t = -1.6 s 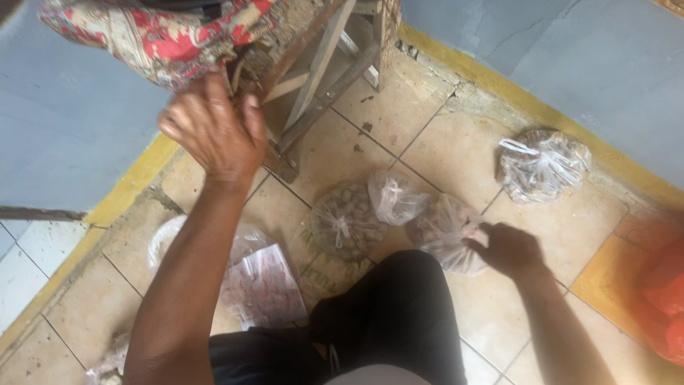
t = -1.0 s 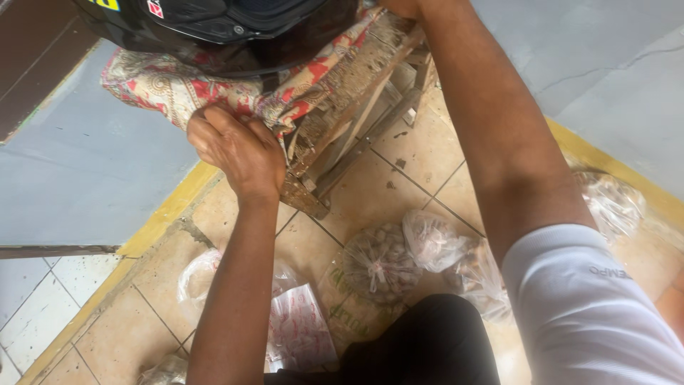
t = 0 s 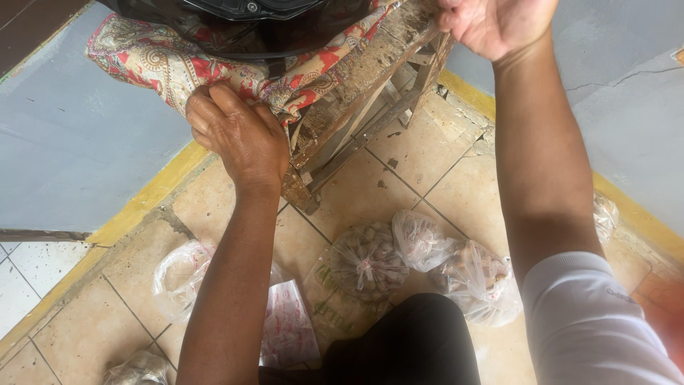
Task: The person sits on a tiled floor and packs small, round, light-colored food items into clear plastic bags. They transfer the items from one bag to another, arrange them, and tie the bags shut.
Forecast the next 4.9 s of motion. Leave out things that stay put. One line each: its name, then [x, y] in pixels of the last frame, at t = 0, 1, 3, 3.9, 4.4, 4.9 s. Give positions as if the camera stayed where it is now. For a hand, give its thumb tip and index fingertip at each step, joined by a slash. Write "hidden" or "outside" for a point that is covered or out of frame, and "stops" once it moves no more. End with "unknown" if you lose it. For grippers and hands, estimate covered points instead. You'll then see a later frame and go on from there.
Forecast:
left hand: [251, 107]/[233, 93] [371, 296]/[413, 279] [231, 87]/[221, 79] [229, 115]/[222, 111] [328, 349]/[315, 330] outside

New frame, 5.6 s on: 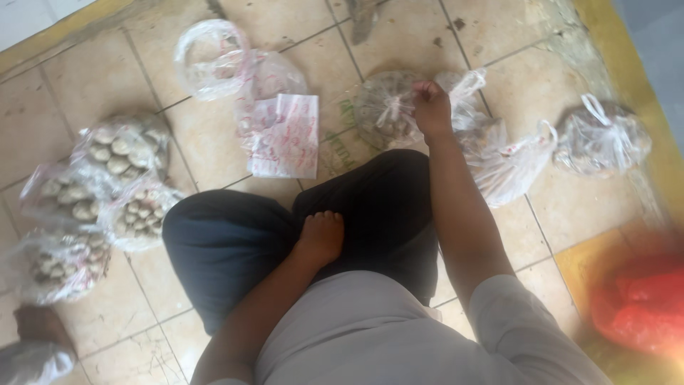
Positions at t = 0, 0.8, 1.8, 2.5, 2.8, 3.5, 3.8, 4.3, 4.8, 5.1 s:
open bag of small meatballs: [140, 214] [140, 214] [140, 214] [140, 214] [140, 214] [140, 214] [140, 214] [140, 214] [157, 240] [177, 230]
left hand: [336, 232]/[335, 225] [349, 237]/[346, 225] [280, 353]/[282, 347] [272, 365]/[249, 373] [278, 364]/outside [280, 347]/[262, 374] [293, 354]/[269, 379] outside/[163, 382] [164, 247]/[146, 255] [176, 254]/[172, 250]
right hand: [417, 97]/[414, 92] [480, 139]/[530, 97] [420, 169]/[433, 145] unknown

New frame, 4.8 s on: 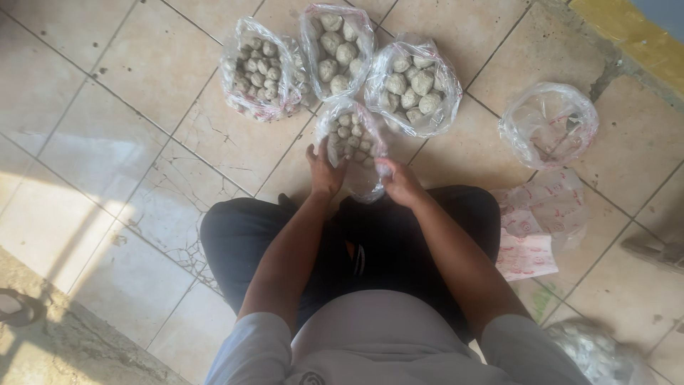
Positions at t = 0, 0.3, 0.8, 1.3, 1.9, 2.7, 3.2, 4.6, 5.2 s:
open bag of small meatballs: [352, 147] [362, 153] [373, 197] [372, 193] [357, 174] [386, 174] stops
empty clear plastic bag: [554, 203] [554, 203] [554, 203] [554, 203] [554, 203] [554, 203] [554, 203] [615, 234] [639, 280]
red-printed pack of plastic bags: [525, 252] [525, 252] [525, 252] [525, 252] [525, 252] [546, 253] [564, 257] [592, 371] [592, 371]
left hand: [345, 155]/[323, 135] [327, 155]/[322, 142] [353, 199]/[326, 180] [349, 196]/[338, 181] [336, 177]/[326, 152] [366, 189]/[357, 169] [374, 219]/[372, 205] [380, 224]/[377, 211] [381, 222]/[378, 207]
right hand: [386, 181]/[379, 163] [398, 170]/[397, 150] [403, 200]/[409, 181] [390, 206]/[390, 193] [392, 186]/[393, 171] [569, 271]/[585, 273] [568, 265]/[569, 259] [630, 280]/[630, 293] outside

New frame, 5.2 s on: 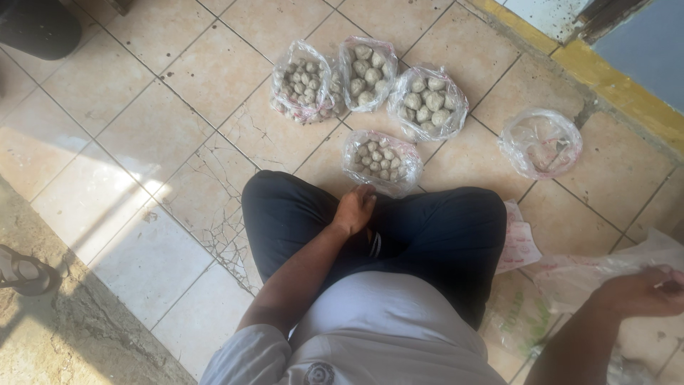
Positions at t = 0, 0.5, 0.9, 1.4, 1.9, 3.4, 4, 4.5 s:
empty clear plastic bag: [598, 273] [486, 206] [445, 195] [403, 184] [387, 190] [365, 171] [361, 164] [342, 170]
left hand: [374, 197]/[372, 187] [432, 218]/[440, 202] [395, 207]/[406, 200] [382, 207]/[384, 184] [356, 180]/[361, 169] [342, 148]/[343, 138] [356, 198]/[364, 188] [342, 196]/[349, 185]
right hand: [663, 270]/[671, 272] [431, 229]/[435, 221] [387, 243]/[386, 227] [394, 164]/[416, 123] [427, 177]/[422, 170] [417, 169]/[424, 157] [361, 185]/[356, 151] [365, 185]/[359, 164]

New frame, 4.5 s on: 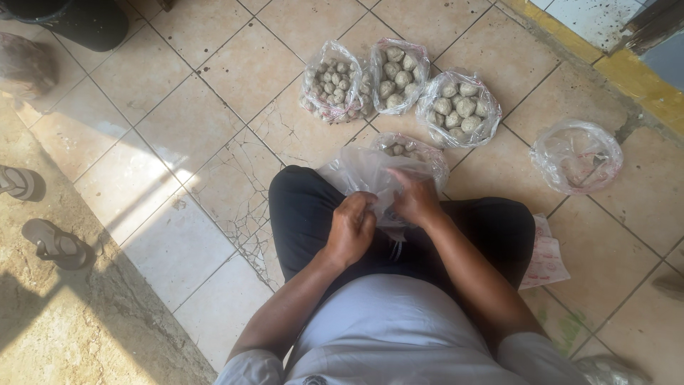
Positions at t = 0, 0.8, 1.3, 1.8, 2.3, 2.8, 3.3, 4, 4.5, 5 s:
open bag of small meatballs: [411, 158] [411, 158] [411, 158] [400, 155] [397, 155] [396, 155] [397, 156] [398, 159] [403, 158] [403, 151]
empty clear plastic bag: [369, 182] [378, 170] [307, 133] stops
left hand: [368, 213]/[376, 202] [390, 218]/[395, 180] [307, 116]/[285, 94] [374, 151]/[353, 133] [377, 152]/[364, 150] [378, 150]/[366, 150] [371, 150]/[366, 151] [373, 149]/[372, 150] [372, 143]/[370, 144] [378, 143]/[375, 150]
right hand: [391, 199]/[387, 177] [370, 190]/[365, 177] [463, 162]/[466, 155] [427, 170]/[436, 161] [416, 167]/[427, 155] [413, 162]/[423, 155] [413, 161]/[423, 155] [420, 169]/[426, 154] [437, 170]/[440, 156] [433, 152]/[439, 137]

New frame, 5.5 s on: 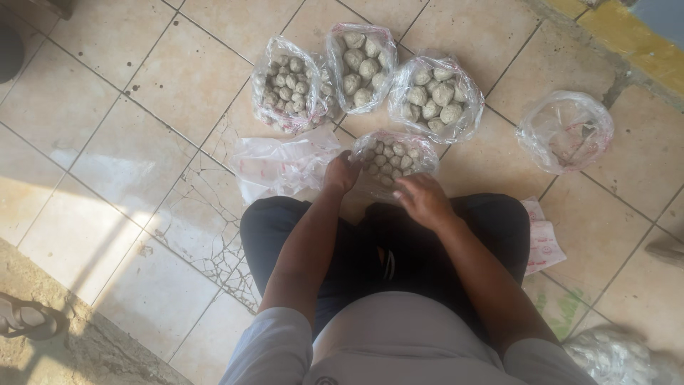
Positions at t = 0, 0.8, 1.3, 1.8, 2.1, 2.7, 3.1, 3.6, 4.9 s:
open bag of small meatballs: [393, 163] [410, 171] stops
empty clear plastic bag: [286, 164] [322, 191] [311, 186] stops
left hand: [360, 164]/[350, 155] [363, 201]/[354, 181] [367, 213]/[363, 203] [369, 212]/[366, 202] [370, 208]/[367, 198] [370, 206]/[367, 197] [370, 203]/[367, 194] [371, 203]/[367, 194] [359, 186]/[351, 174]
right hand: [398, 197]/[401, 182] [499, 187]/[490, 177] [491, 184]/[481, 178] [489, 181]/[478, 174] [490, 179]/[478, 171] [488, 178]/[476, 170] [489, 174]/[477, 167] [488, 175]/[476, 167] [483, 177]/[467, 170]

